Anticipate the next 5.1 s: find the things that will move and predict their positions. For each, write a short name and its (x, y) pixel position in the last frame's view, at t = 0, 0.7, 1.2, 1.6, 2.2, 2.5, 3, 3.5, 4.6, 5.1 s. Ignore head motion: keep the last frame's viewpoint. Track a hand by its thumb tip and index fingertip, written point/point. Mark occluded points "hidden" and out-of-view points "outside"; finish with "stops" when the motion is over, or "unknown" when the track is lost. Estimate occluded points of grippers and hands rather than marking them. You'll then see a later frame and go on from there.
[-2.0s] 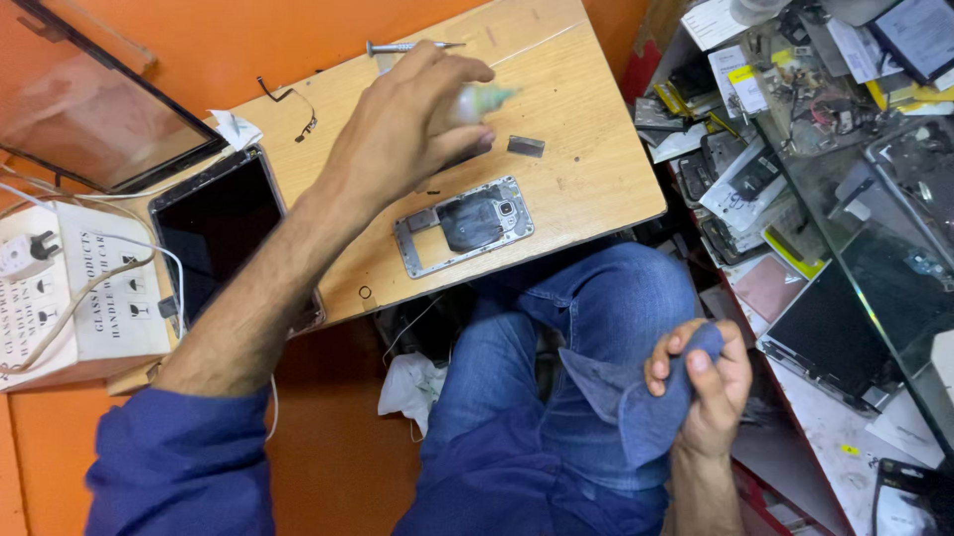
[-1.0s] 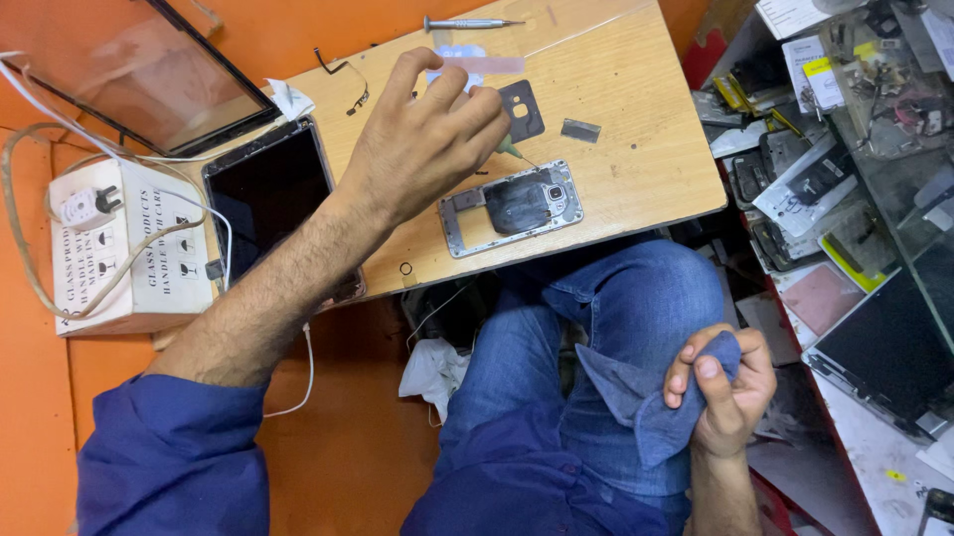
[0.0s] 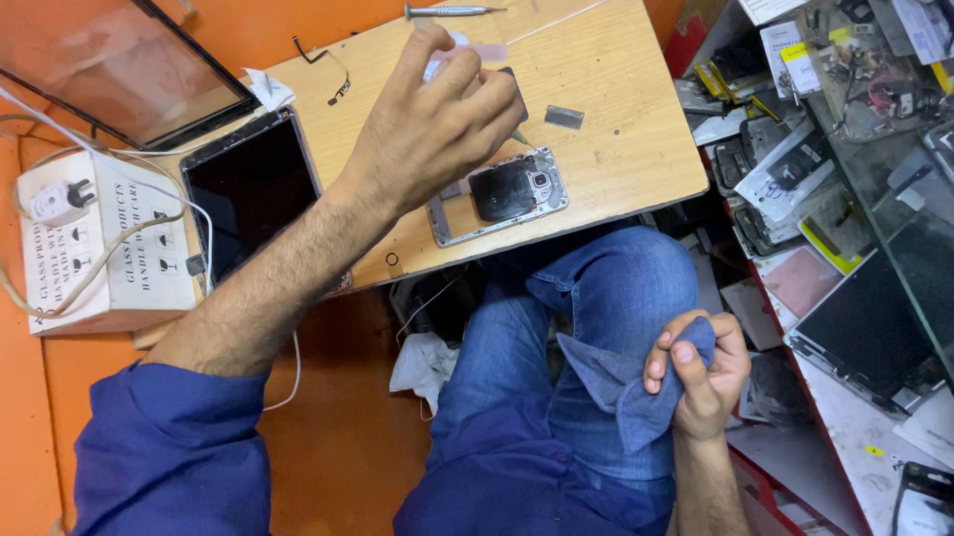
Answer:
small squeeze bottle with green nozzle: (507, 130) (487, 139) (473, 146) (454, 135) (563, 28) (581, 29) (577, 43) stops
blue cleaning cloth: (641, 387) (639, 388) (640, 389) (641, 390) (643, 396) (643, 395) (581, 268) (539, 180) (527, 157) (533, 168)
left hand: (493, 94)/(481, 97) (505, 124)/(492, 132) (501, 153)/(495, 153) (497, 159)/(495, 158) (590, 41)/(572, 31) (595, 36)/(580, 2) (496, 203)/(466, 148) (479, 228)/(442, 166) (485, 229)/(449, 168) (482, 234)/(452, 171)
right hand: (682, 342)/(689, 343) (684, 345)/(691, 343) (685, 348)/(691, 346) (687, 348)/(692, 347) (684, 349)/(687, 348) (686, 345)/(682, 343) (580, 255)/(575, 230) (547, 220)/(533, 191) (541, 193)/(526, 170) (564, 193)/(533, 178)

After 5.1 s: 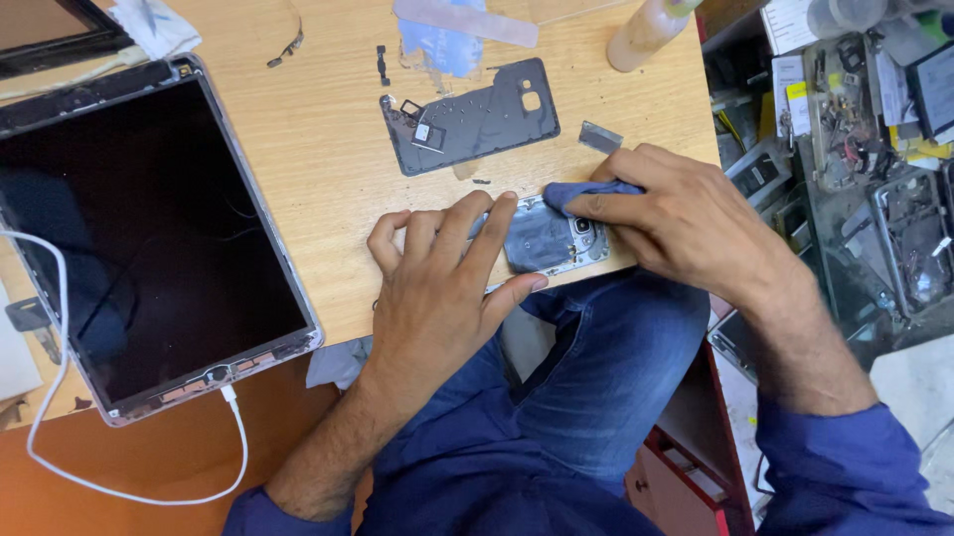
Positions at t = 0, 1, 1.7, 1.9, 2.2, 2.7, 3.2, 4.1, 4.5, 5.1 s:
blue cleaning cloth: (584, 194) (580, 223) (590, 238) (556, 252) (542, 259) (533, 256) (520, 255) (624, 232) (623, 256) (613, 278)
left hand: (542, 291)/(510, 201) (502, 299)/(452, 216) (491, 300)/(447, 221) (492, 300)/(448, 218) (492, 304)/(450, 225) (491, 306)/(449, 247) (492, 309)/(452, 249) (495, 306)/(453, 247) (494, 303)/(452, 248) (494, 307)/(453, 256)
right hand: (619, 235)/(586, 209) (556, 210)/(556, 188) (541, 194)/(558, 183) (516, 211)/(529, 202) (506, 219)/(510, 207) (499, 219)/(509, 213) (494, 221)/(501, 215) (622, 258)/(609, 224) (634, 275)/(604, 238) (614, 312)/(579, 275)

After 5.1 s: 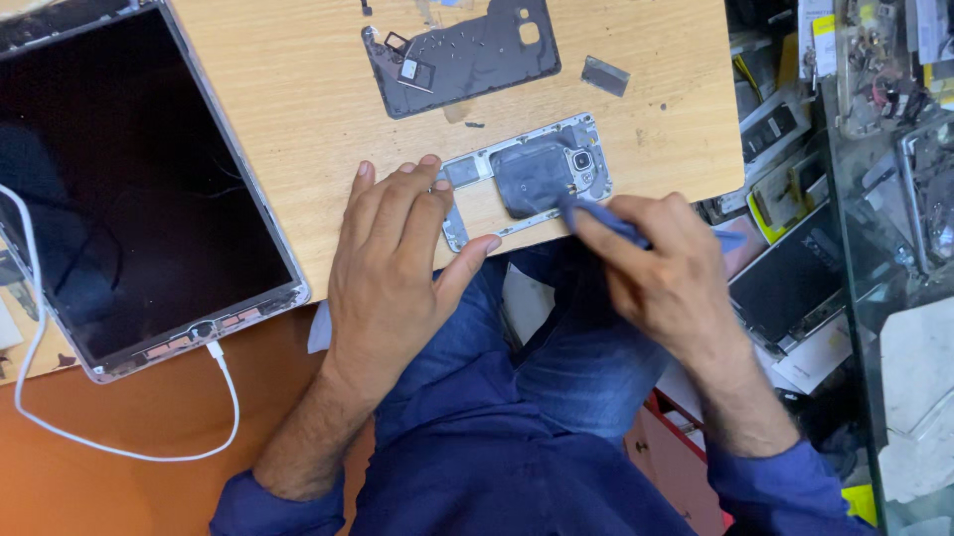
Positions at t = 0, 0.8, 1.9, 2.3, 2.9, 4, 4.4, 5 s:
blue cleaning cloth: (614, 223) (544, 236) (507, 251) (491, 242) (500, 221) (488, 173) (476, 203) (502, 208)
silver phone midframe: (523, 183) (523, 186) (527, 184) (526, 169) (516, 148) (520, 149) (517, 145) (515, 162)
left hand: (490, 249)/(447, 192) (490, 253)/(447, 190) (461, 262)/(452, 189) (458, 249)/(425, 143) (481, 279)/(484, 246) (485, 257)/(430, 190) (492, 256)/(428, 188) (501, 268)/(436, 192)
right hand: (613, 260)/(578, 220) (581, 267)/(536, 243) (541, 291)/(495, 258) (501, 271)/(462, 225) (512, 264)/(471, 218) (492, 239)/(465, 159) (487, 254)/(461, 198) (507, 249)/(473, 204)

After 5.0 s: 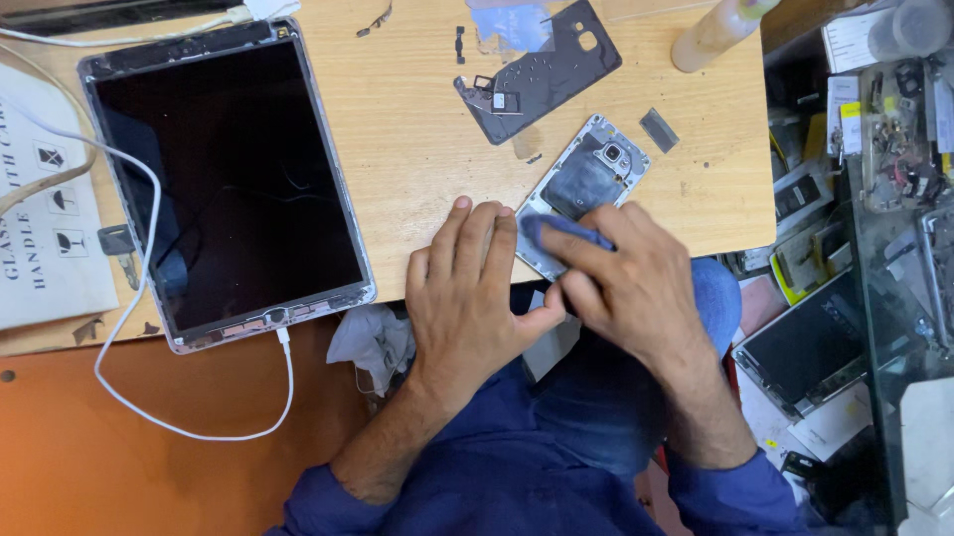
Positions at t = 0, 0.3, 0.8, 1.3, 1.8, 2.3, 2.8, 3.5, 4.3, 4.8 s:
blue cleaning cloth: (563, 232) (561, 228) (614, 159) (617, 141) (669, 200) (682, 189) (683, 205) (652, 235) (639, 267) (724, 250)
right hand: (564, 269)/(539, 227) (566, 281)/(540, 252) (615, 202)/(595, 157) (626, 166)/(595, 127) (666, 240)/(644, 198) (683, 233)/(661, 193) (671, 195)/(675, 178) (649, 225)/(650, 207) (628, 249)/(622, 229) (736, 193)/(742, 172)

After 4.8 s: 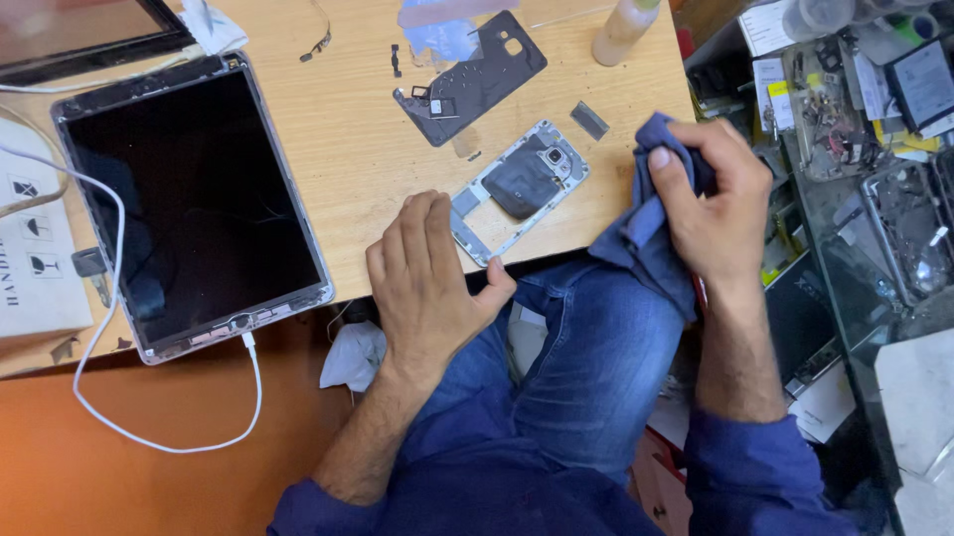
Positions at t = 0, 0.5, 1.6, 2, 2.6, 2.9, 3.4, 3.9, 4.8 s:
blue cleaning cloth: (653, 216) (639, 228) (658, 255) (554, 303) (663, 297) (651, 227) (614, 161) (437, 297) (406, 317)
silver phone midframe: (514, 192) (496, 190) (537, 176) (537, 176) (494, 176) (370, 78) (320, 43) (321, 22) (321, 22)
razor blade: (589, 121) (590, 169) (616, 177) (617, 177) (611, 107) stops
left hand: (491, 263)/(440, 198) (481, 255)/(433, 193) (619, 173)/(613, 147) (617, 168)/(615, 147) (495, 242)/(488, 134) (378, 162)/(318, 47) (334, 120)/(269, 39) (378, 421)/(363, 389) (374, 408)/(371, 389)
right hand: (652, 162)/(654, 143) (613, 180)/(619, 152) (636, 258)/(612, 226) (581, 307)/(555, 281) (684, 258)/(673, 243) (633, 208)/(645, 186) (614, 119)/(610, 91) (452, 267)/(418, 239) (470, 311)/(421, 316)

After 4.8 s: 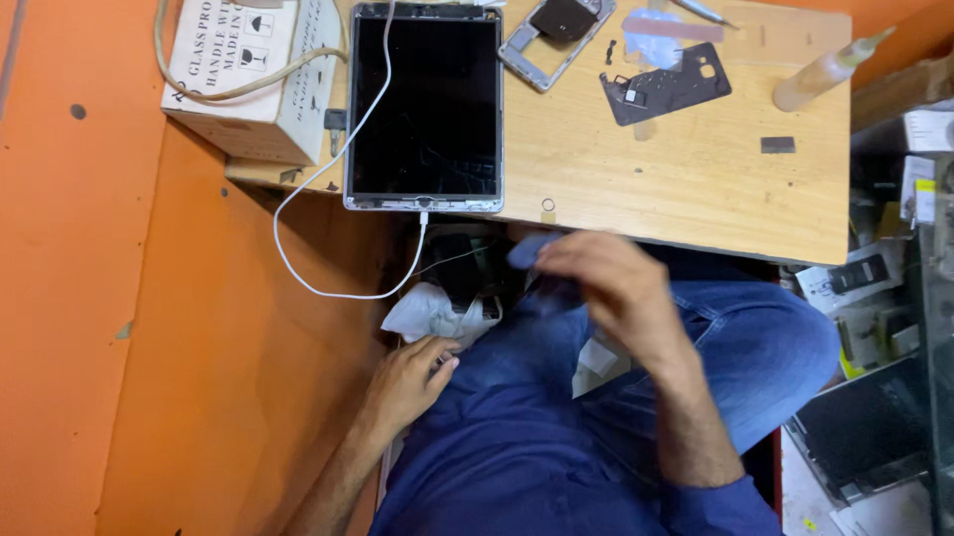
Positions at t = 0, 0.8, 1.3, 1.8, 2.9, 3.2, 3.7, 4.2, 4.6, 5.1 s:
small squeeze bottle with green nozzle: (817, 79) (817, 79) (817, 79) (817, 79) (817, 79) (817, 79) (807, 58) (782, 36) stops
blue cleaning cloth: (543, 271) (557, 183) (798, 209) (812, 290) (879, 160) (864, 163) (782, 109) (822, 104) (837, 189) (829, 204)
razor blade: (777, 144) (777, 144) (777, 144) (809, 174) (641, 171) (632, 181) (622, 186) (621, 182) (612, 191) (612, 191)
dark phone back cover with small parts: (668, 85) (668, 85) (668, 85) (668, 85) (668, 85) (668, 85) (668, 85) (668, 85) (662, 104) (655, 92)
left hand: (457, 362)/(458, 345) (449, 358)/(462, 341) (495, 362)/(491, 355) (786, 209)/(813, 173) (656, 177)/(653, 162) (642, 182)/(642, 170) (640, 180)/(640, 158) (647, 167)/(644, 149) (656, 132)/(655, 113) (647, 142)/(645, 105)
right hand: (596, 286)/(561, 270) (577, 228)/(570, 191) (839, 235)/(830, 203) (875, 282)/(878, 263) (925, 129)/(930, 107) (903, 168)/(895, 142) (789, 58)/(831, 38) (882, 41)/(909, 22) (763, 146)/(774, 121) (696, 147)/(725, 108)

